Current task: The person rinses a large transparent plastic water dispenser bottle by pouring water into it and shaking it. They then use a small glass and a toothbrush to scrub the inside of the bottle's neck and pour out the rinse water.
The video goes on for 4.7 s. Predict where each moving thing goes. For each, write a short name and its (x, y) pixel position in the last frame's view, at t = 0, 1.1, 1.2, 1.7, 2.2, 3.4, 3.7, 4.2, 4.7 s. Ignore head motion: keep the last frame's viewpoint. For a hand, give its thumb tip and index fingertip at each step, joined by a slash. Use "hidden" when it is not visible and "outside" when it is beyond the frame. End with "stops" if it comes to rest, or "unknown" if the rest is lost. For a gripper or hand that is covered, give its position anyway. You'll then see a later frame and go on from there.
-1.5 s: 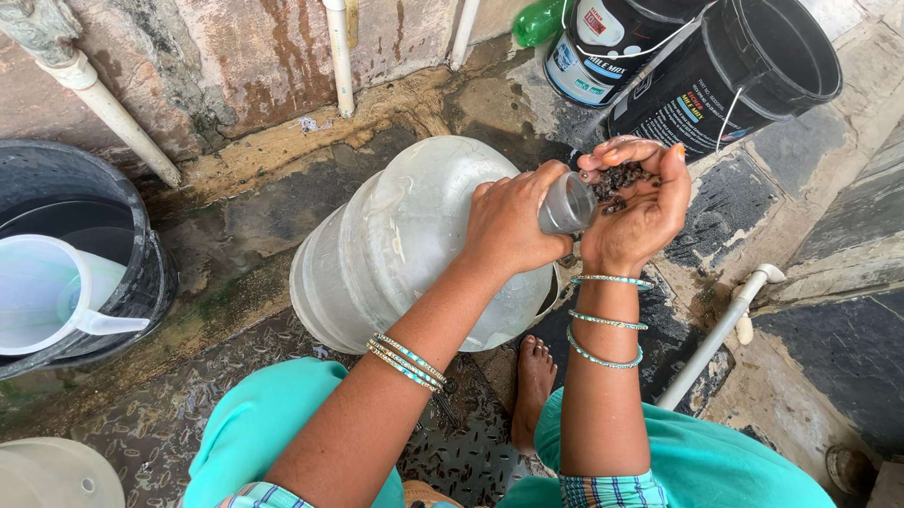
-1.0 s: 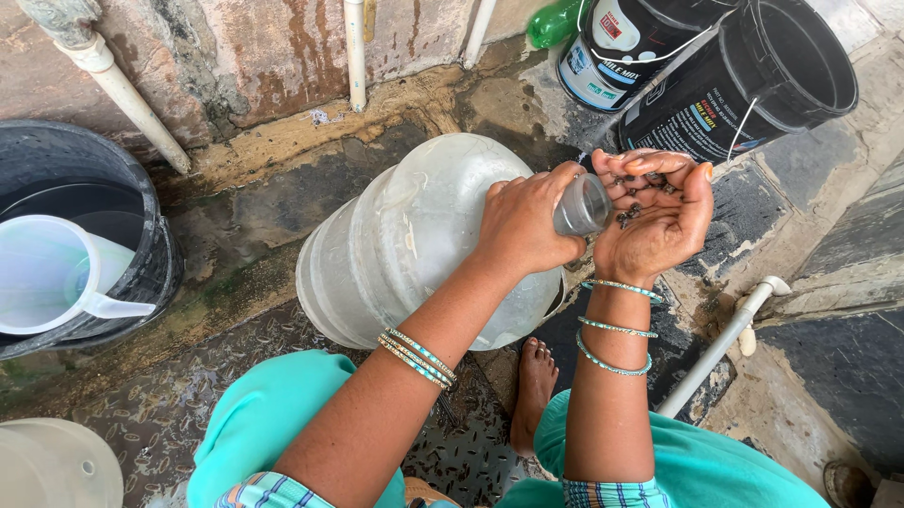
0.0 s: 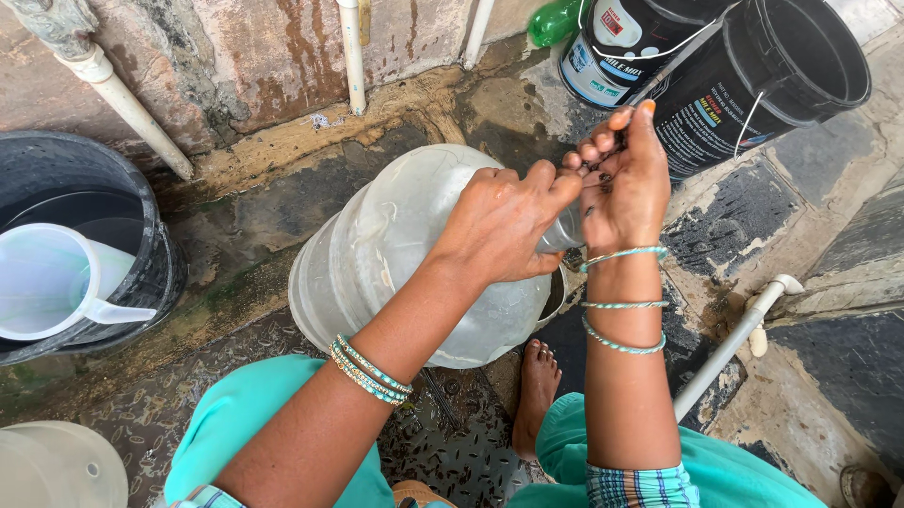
large transparent plastic water bottle: (421, 257) (417, 253) (413, 250) (397, 243) (360, 248) (362, 269) (361, 267) (374, 268) (387, 278)
purple and teal toothbrush: hidden hidden hidden (521, 265) (503, 246) (704, 96) (555, 171) (612, 148) hidden
left hand: (552, 256)/(565, 189) (527, 251)/(532, 166) (509, 240)/(516, 156) (457, 226)/(466, 150) (400, 230)/(399, 152) (405, 235)/(405, 175) (405, 222)/(395, 180) (419, 229)/(403, 171) (427, 264)/(399, 176)
right hand: (650, 108)/(618, 128) (573, 188)/(563, 198) (510, 224)/(512, 223) (467, 276)/(476, 249) (505, 245)/(528, 227) (656, 38)/(701, 6) (559, 88)/(582, 101) (550, 66)/(575, 45) (388, 186)/(401, 169)

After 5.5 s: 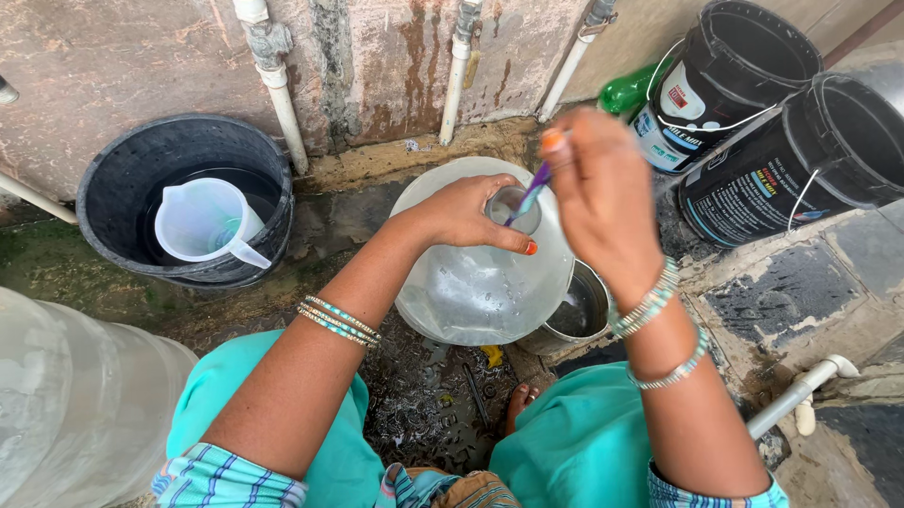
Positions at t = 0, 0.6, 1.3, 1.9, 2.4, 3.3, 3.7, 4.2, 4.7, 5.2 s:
purple and teal toothbrush: (528, 199) (537, 169) (512, 173) (524, 167) (552, 161) (560, 147) (526, 164) (519, 185) (532, 187) (555, 183)
left hand: (526, 254)/(518, 192) (533, 249)/(528, 200) (536, 243)/(527, 188) (539, 233)/(521, 189) (535, 205)/(540, 193) (525, 205)/(525, 200) (519, 243)/(522, 193) (520, 244)/(520, 193) (513, 256)/(530, 206) (512, 251)/(530, 203)
right hand: (554, 135)/(561, 146) (586, 128)/(586, 146) (530, 146)/(542, 158) (525, 136)/(536, 150) (533, 138)/(551, 167) (526, 151)/(523, 151) (527, 153)/(523, 156) (526, 164)/(524, 168) (521, 168)/(517, 182) (578, 135)/(570, 162)

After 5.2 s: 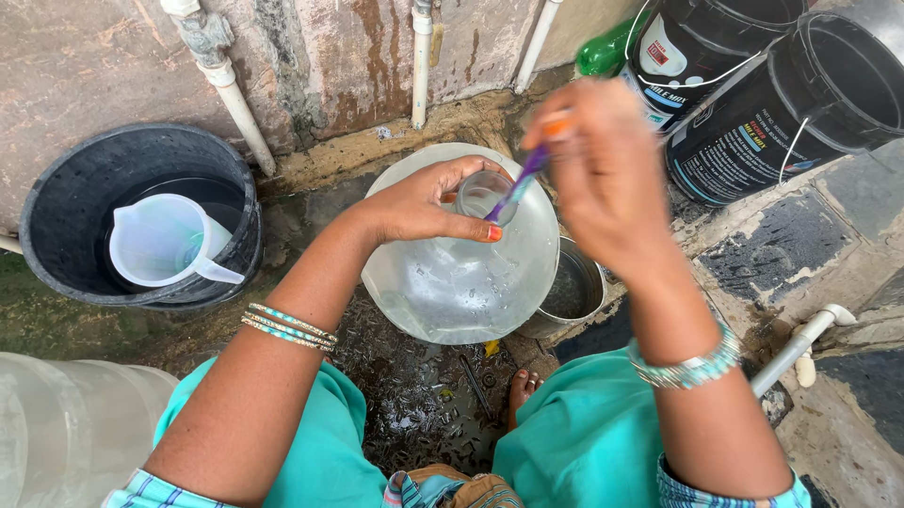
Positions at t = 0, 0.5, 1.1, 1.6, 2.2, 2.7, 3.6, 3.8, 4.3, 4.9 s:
large transparent plastic water bottle: (460, 248) (448, 242) (431, 245) (433, 248) (439, 252) stops
purple and teal toothbrush: (521, 182) (477, 187) (472, 186) (476, 187) (494, 186) (465, 212) (537, 186) (484, 197) (464, 244) (460, 211)
left hand: (495, 240)/(509, 185) (477, 236)/(479, 153) (446, 251)/(471, 180) (430, 246)/(474, 187) (435, 250)/(486, 191) (435, 251)/(483, 190) (429, 253)/(481, 200) (428, 251)/(481, 196) (433, 263)/(465, 230) (434, 256)/(487, 209)
right hand: (551, 110)/(546, 141) (487, 146)/(484, 155) (504, 151)/(494, 154) (504, 141)/(495, 151) (520, 128)/(514, 160) (466, 154)/(468, 179) (589, 137)/(557, 157) (509, 146)/(501, 175) (452, 220)/(455, 211) (480, 137)/(470, 172)

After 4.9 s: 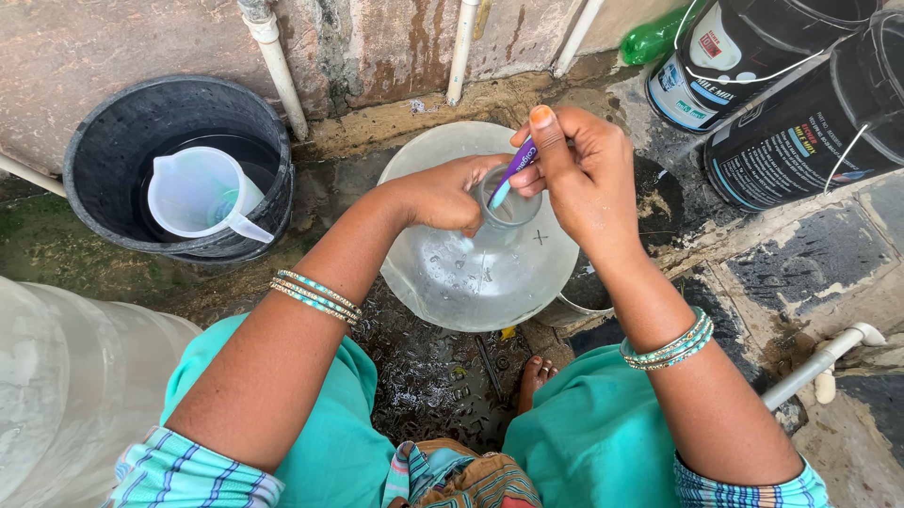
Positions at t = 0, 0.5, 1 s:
purple and teal toothbrush: (504, 186) (512, 200) (510, 205)
left hand: (468, 232)/(525, 189) (471, 242)/(515, 209) (483, 243)/(511, 206)
right hand: (536, 110)/(519, 147) (510, 138)/(511, 167) (493, 148)/(508, 174)

